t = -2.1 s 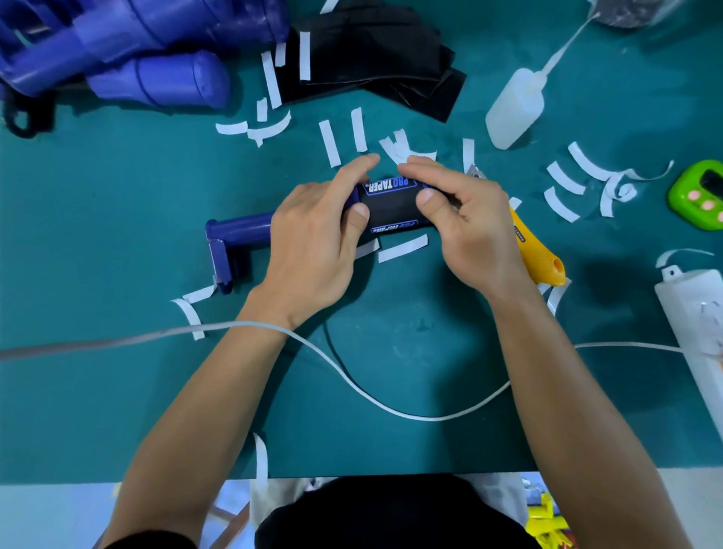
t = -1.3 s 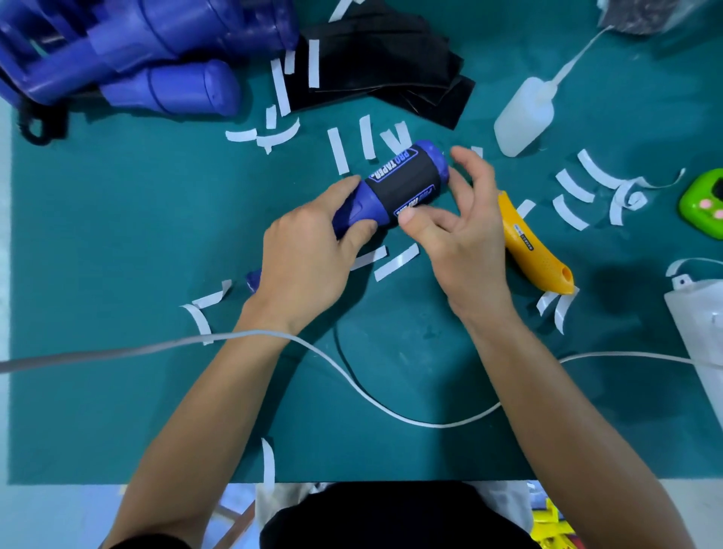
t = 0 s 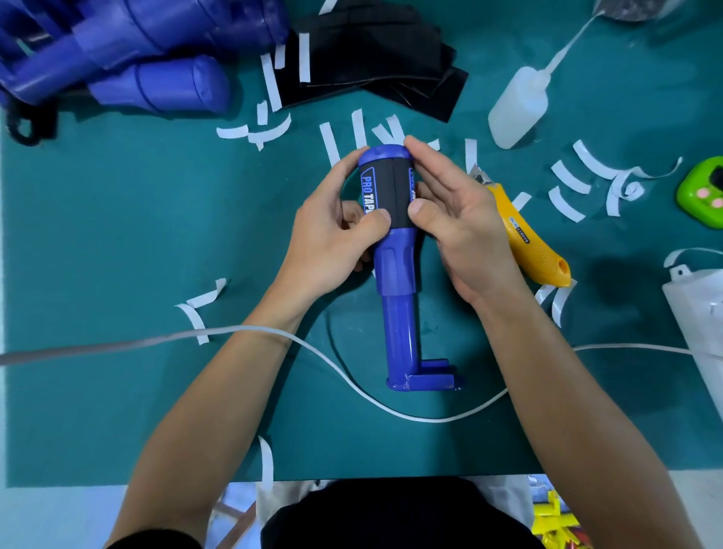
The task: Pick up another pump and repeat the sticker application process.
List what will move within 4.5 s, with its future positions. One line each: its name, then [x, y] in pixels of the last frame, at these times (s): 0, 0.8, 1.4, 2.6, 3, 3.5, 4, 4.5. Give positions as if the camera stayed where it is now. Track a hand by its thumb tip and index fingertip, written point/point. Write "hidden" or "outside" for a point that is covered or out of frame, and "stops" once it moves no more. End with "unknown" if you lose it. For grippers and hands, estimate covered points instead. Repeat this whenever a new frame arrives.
blue pump with black ProTaper sticker: [396, 269] [404, 275] [407, 280] [406, 272] [418, 238] [388, 225] outside hidden
left hand: [379, 210]/[374, 147] [398, 213]/[376, 148] [409, 223]/[386, 156] [389, 210]/[374, 159] [355, 209]/[346, 139] [307, 181]/[313, 153] [552, 293]/[652, 183] unknown
right hand: [407, 208]/[405, 146] [413, 182]/[404, 158] [412, 172]/[415, 167] [387, 258]/[413, 173] [397, 254]/[372, 156] [421, 257]/[413, 226] outside outside

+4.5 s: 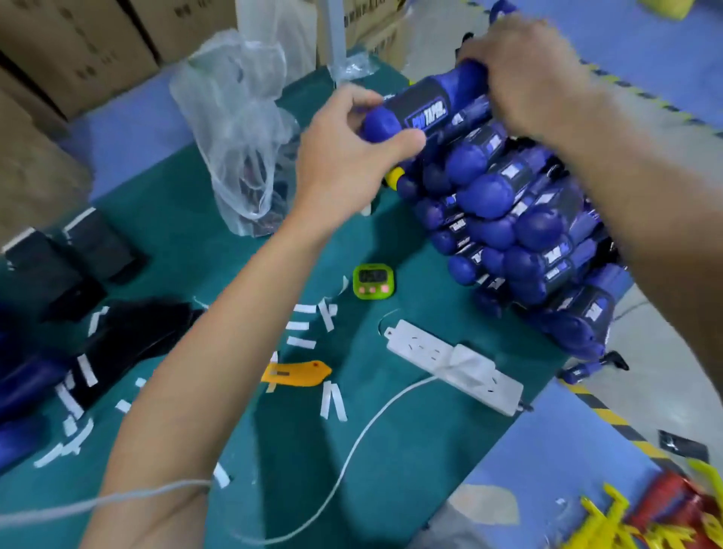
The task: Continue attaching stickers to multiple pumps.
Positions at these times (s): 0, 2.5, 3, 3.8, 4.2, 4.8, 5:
plain blue plastic pump: [17, 383] [17, 383] outside [172, 425] [152, 433] [145, 425] [146, 425]
black ProTaper sticker: [136, 337] [136, 337] [136, 337] [136, 337] [136, 337] [122, 346] [114, 348]
left hand: [420, 136]/[386, 110] [85, 401]/[89, 362] outside [155, 452]/[139, 426] [131, 462]/[113, 439] [120, 445]/[107, 433] [117, 449]/[107, 435]
right hand: [498, 95]/[478, 83] [116, 332]/[110, 332] outside [228, 408]/[210, 380] [168, 355]/[131, 346] [137, 351]/[127, 339] [137, 337]/[131, 337]

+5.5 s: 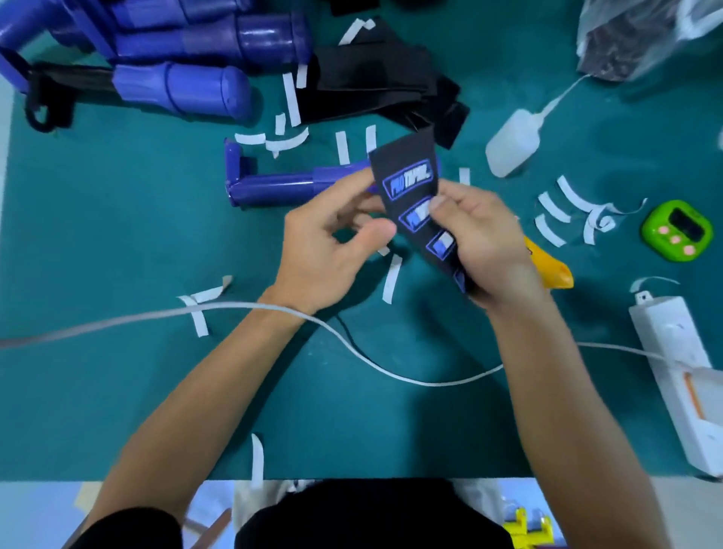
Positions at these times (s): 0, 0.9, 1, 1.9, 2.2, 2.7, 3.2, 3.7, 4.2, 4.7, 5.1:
black ProTaper sticker: [420, 212] [416, 279] [419, 283] [404, 300] [401, 302] [403, 305] [408, 302] [410, 309] [410, 312] [413, 313] [411, 306]
white adhesive backing strip: [355, 130] [405, 221] [413, 228] [399, 238] [394, 239] [399, 242] [404, 238] [399, 240] [396, 246] [396, 244] [398, 239]
left hand: [386, 221]/[385, 175] [386, 225]/[386, 193] [391, 230]/[398, 220] [387, 231]/[387, 238] [376, 238]/[381, 239] [382, 240]/[384, 243] [400, 243]/[406, 234] [390, 240]/[394, 237] [375, 243]/[383, 248] [379, 239]/[383, 245] [385, 242]/[399, 237]
right hand: [426, 205]/[397, 201] [411, 250]/[392, 243] [414, 240]/[406, 253] [407, 247]/[405, 269] [401, 247]/[401, 270] [411, 249]/[414, 273] [411, 243]/[401, 257] [411, 246]/[406, 263] [403, 251]/[398, 264] [407, 249]/[407, 268] [408, 245]/[402, 256]

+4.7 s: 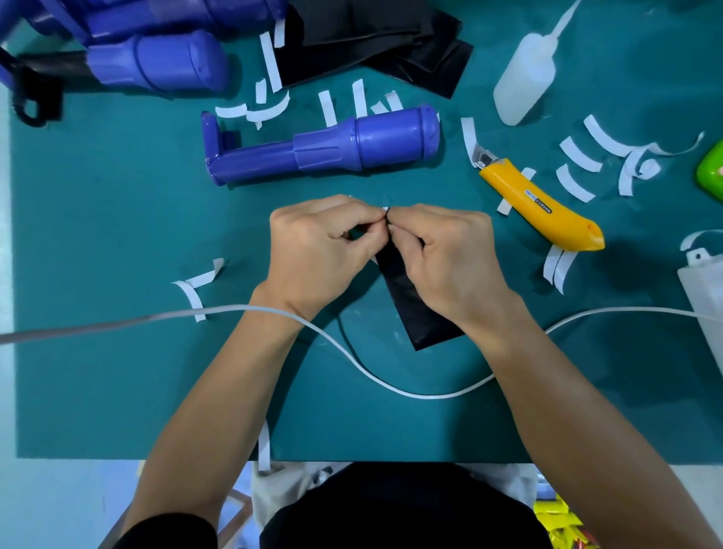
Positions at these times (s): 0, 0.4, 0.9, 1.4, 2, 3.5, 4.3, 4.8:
black ProTaper sticker: [410, 286] [406, 279] [418, 280] [412, 282] [411, 278] [411, 268] stops
white adhesive backing strip: [385, 211] [384, 205] [388, 204] [387, 208] [388, 201] [389, 199] [398, 186] [399, 189]
left hand: [368, 206]/[373, 213] [374, 209]/[386, 202] [384, 207]/[385, 197] [371, 214]/[382, 214] [394, 206]/[390, 205] [386, 206]/[384, 179] [387, 219]/[388, 202] [391, 224]/[395, 208]
right hand: [400, 216]/[403, 237] [401, 211]/[396, 224] [410, 204]/[404, 222] [402, 212]/[400, 231] [410, 205]/[395, 211] [421, 189]/[406, 212] [408, 207]/[404, 190] [415, 209]/[408, 214]

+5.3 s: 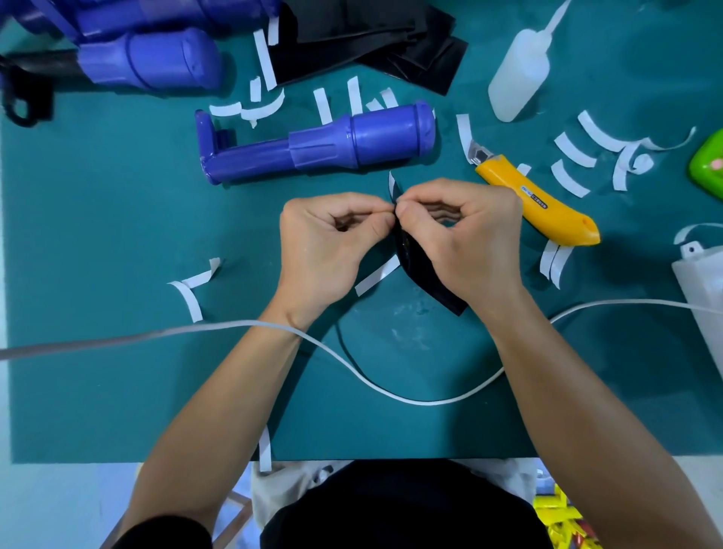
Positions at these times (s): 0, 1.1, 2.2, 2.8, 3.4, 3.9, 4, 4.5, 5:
plain blue plastic pump: [316, 146] [316, 146] [316, 146] [316, 146] [317, 146] [319, 145] [319, 147] [302, 153] [303, 159]
black ProTaper sticker: [421, 260] [421, 260] [428, 252] [408, 244] stops
white glue bottle with long nozzle: [519, 75] [519, 75] [519, 75] [519, 75] [531, 59] [487, 101] [492, 96] [508, 108] [522, 48]
white adhesive backing strip: [392, 188] [392, 187] [427, 186] [557, 154] stops
left hand: [388, 218]/[390, 209] [387, 216]/[388, 206] [373, 209]/[379, 208] [351, 186]/[346, 188] [344, 162]/[328, 120] [336, 159]/[333, 113] [331, 163]/[333, 121] [338, 175]/[329, 116] [343, 181]/[332, 124]
right hand: [409, 201]/[400, 203] [404, 203]/[401, 201] [446, 189]/[439, 192] [591, 143]/[569, 122] [532, 87]/[548, 49] [468, 117]/[469, 87] [477, 106]/[472, 78] [495, 128]/[485, 104] [507, 79]/[509, 73]

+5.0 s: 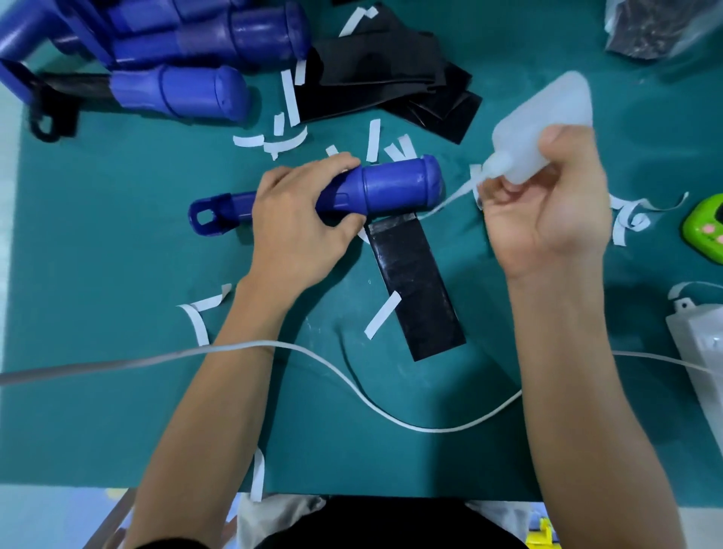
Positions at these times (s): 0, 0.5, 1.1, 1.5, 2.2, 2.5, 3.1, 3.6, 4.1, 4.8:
white glue bottle with long nozzle: [542, 127] [502, 76] [458, 110] [457, 113] [450, 116] [448, 116] [456, 112] [473, 95] [498, 83] [477, 91]
right hand: [524, 145]/[526, 141] [453, 74]/[444, 130] [406, 127]/[417, 140] [405, 131]/[416, 136] [398, 135]/[413, 139] [397, 138]/[411, 142] [403, 134]/[419, 139] [416, 116]/[436, 118] [432, 104]/[467, 114] [413, 112]/[443, 115]

